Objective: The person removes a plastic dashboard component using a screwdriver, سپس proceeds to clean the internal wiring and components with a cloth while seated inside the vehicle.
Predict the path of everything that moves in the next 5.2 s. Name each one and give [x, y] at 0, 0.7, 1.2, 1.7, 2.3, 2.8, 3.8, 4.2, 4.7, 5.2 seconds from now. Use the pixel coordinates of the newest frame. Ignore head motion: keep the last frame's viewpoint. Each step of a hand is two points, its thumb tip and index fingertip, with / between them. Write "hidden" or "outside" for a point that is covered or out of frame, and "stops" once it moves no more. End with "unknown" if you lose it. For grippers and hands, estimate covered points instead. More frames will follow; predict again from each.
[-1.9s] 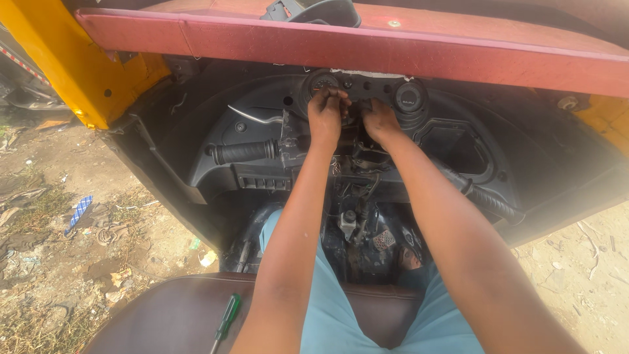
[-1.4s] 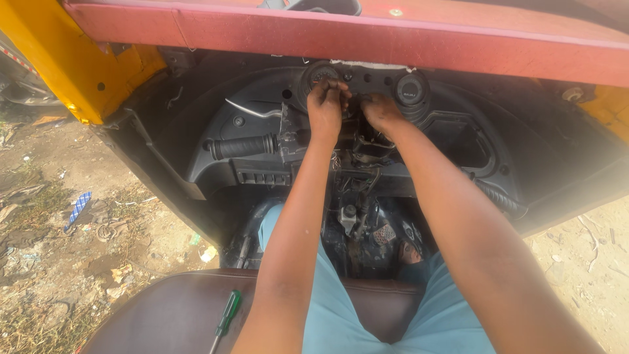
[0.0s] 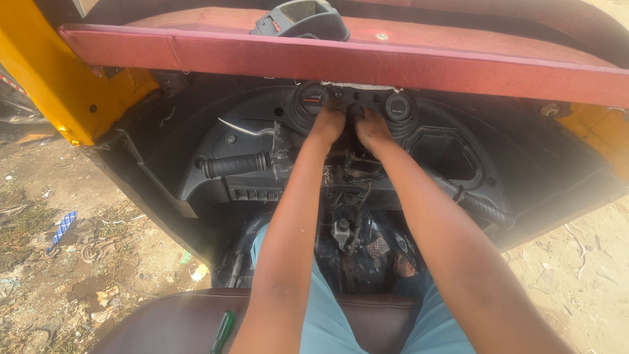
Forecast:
gray cleaning cloth: [355, 114] [396, 135] [421, 174] [413, 185] [359, 233] [365, 220] [350, 206] [384, 156] [366, 160] [361, 162]
left hand: [341, 113]/[343, 98] [318, 101]/[323, 90] [382, 161]/[382, 143] [415, 202]/[421, 190] [409, 234]/[410, 221] [348, 177]/[349, 157] [331, 122]/[329, 120] [331, 121]/[327, 120] [342, 125]/[332, 126] [339, 125]/[326, 125]
right hand: [357, 114]/[358, 110] [431, 116]/[416, 105] [457, 165]/[428, 155] [404, 225]/[406, 216] [366, 230]/[362, 226] [364, 207]/[357, 207] [341, 195]/[344, 183] [380, 182]/[384, 189] [373, 166]/[372, 160] [367, 169]/[367, 164]

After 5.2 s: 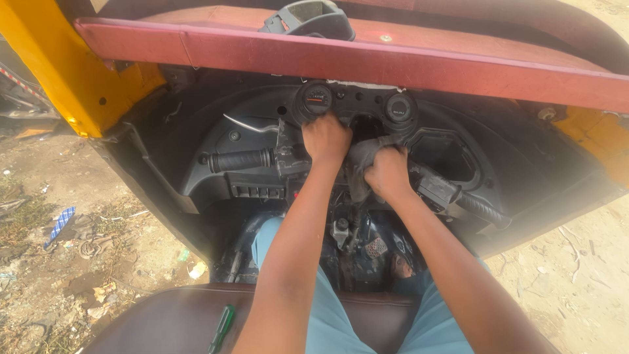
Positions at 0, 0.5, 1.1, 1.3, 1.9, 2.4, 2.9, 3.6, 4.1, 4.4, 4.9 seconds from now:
gray cleaning cloth: [365, 160] [362, 159] [360, 159] [369, 148] [368, 162] [469, 199] [366, 155] [364, 165] [372, 151] [380, 150] [357, 162]
left hand: [345, 123]/[332, 122] [332, 114]/[325, 101] [335, 115]/[327, 104] [333, 116]/[324, 104] [336, 118]/[324, 103] [337, 120]/[326, 103] [335, 115]/[328, 106] [328, 118]/[318, 99] [318, 109]/[305, 84] [312, 104]/[305, 79] [308, 99]/[303, 80]
right hand: [370, 167]/[371, 162] [371, 166]/[374, 160] [366, 162]/[369, 149] [366, 162]/[365, 145] [379, 159]/[373, 149] [443, 172]/[445, 171] [376, 167]/[375, 163] [378, 168]/[368, 154] [366, 152]/[371, 154] [380, 167]/[373, 150] [364, 163]/[364, 147]

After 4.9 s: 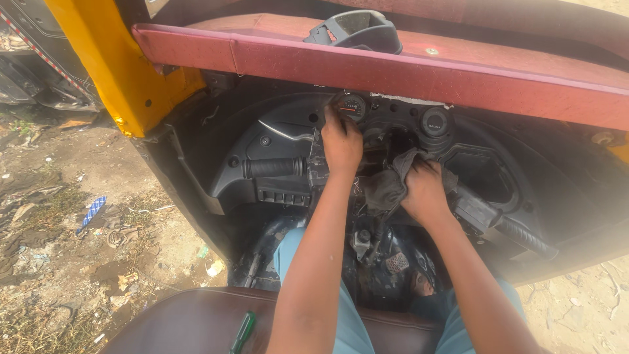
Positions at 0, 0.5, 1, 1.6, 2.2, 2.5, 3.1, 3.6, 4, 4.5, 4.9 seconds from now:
gray cleaning cloth: [390, 183] [390, 184] [393, 183] [392, 182] [392, 184] [392, 186] [398, 190] [397, 182] [395, 183] [484, 213] [509, 227]
left hand: [344, 117]/[340, 99] [343, 117]/[340, 101] [345, 119]/[342, 102] [346, 118]/[342, 101] [346, 120]/[343, 103] [346, 119]/[343, 103] [353, 125]/[349, 104] [360, 122]/[356, 103] [359, 127]/[358, 114] [359, 127]/[362, 118] [357, 128]/[361, 120]
right hand: [397, 185]/[397, 168] [395, 179]/[398, 165] [399, 179]/[402, 167] [397, 175]/[403, 164] [397, 174]/[401, 165] [394, 172]/[403, 169] [419, 181]/[414, 180] [419, 178]/[417, 169] [415, 178]/[405, 167] [449, 215]/[442, 203] [442, 200]/[437, 188]

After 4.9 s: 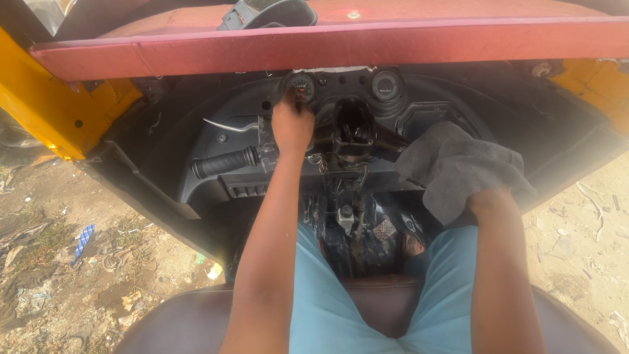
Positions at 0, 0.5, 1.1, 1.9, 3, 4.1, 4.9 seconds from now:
gray cleaning cloth: [457, 171] [383, 146] [393, 148] [387, 149] [393, 155] [395, 149] [355, 147]
right hand: [393, 158]/[388, 148] [381, 147]/[377, 139] [386, 154]/[386, 146] [379, 146]/[385, 136] [393, 155]/[400, 147] [405, 193]/[403, 171] [321, 110]/[321, 112]

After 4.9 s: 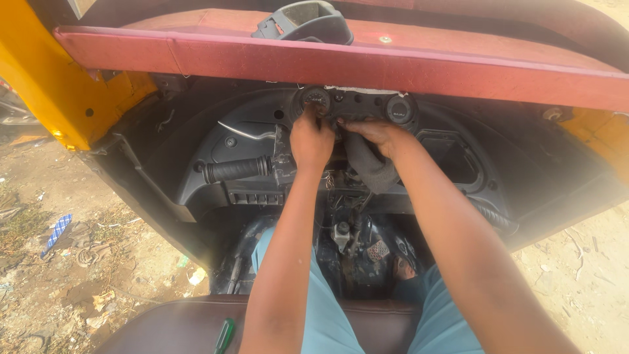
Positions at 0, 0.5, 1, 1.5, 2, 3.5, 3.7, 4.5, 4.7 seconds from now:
gray cleaning cloth: [370, 162] [366, 159] [372, 158] [368, 160] [365, 156] [377, 145] [352, 139] [351, 125] [347, 125]
right hand: [340, 122]/[338, 122] [339, 124]/[347, 128] [342, 126]/[345, 127] [337, 123]/[355, 128] [344, 113]/[351, 111] [396, 106]/[391, 103] [357, 104]/[358, 101] [337, 122]/[338, 119] [338, 120]/[351, 112]

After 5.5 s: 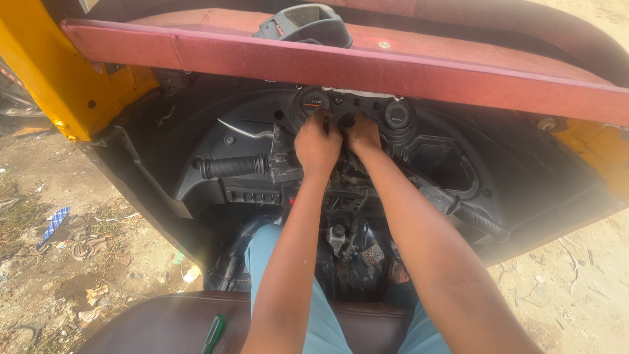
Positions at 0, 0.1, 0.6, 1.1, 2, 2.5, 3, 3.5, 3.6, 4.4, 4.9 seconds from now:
gray cleaning cloth: [347, 125] [347, 124] [368, 143] [495, 165] [397, 181] [415, 207] [369, 222] [332, 197] [330, 192] [272, 136] [312, 147]
left hand: [328, 124]/[329, 118] [330, 123]/[329, 118] [330, 125]/[327, 121] [331, 127]/[329, 122] [332, 129]/[329, 124] [355, 184]/[356, 160] [353, 221]/[355, 226] [341, 230]/[336, 218] [340, 230]/[332, 215] [228, 133]/[214, 115] [222, 129]/[217, 122]
right hand: [339, 126]/[354, 122] [341, 125]/[351, 120] [377, 126]/[381, 115] [541, 170]/[526, 145] [384, 188]/[386, 176] [444, 191]/[418, 178] [404, 208]/[391, 198] [347, 212]/[344, 218] [350, 207]/[347, 207] [261, 168]/[270, 156] [277, 124]/[284, 129]

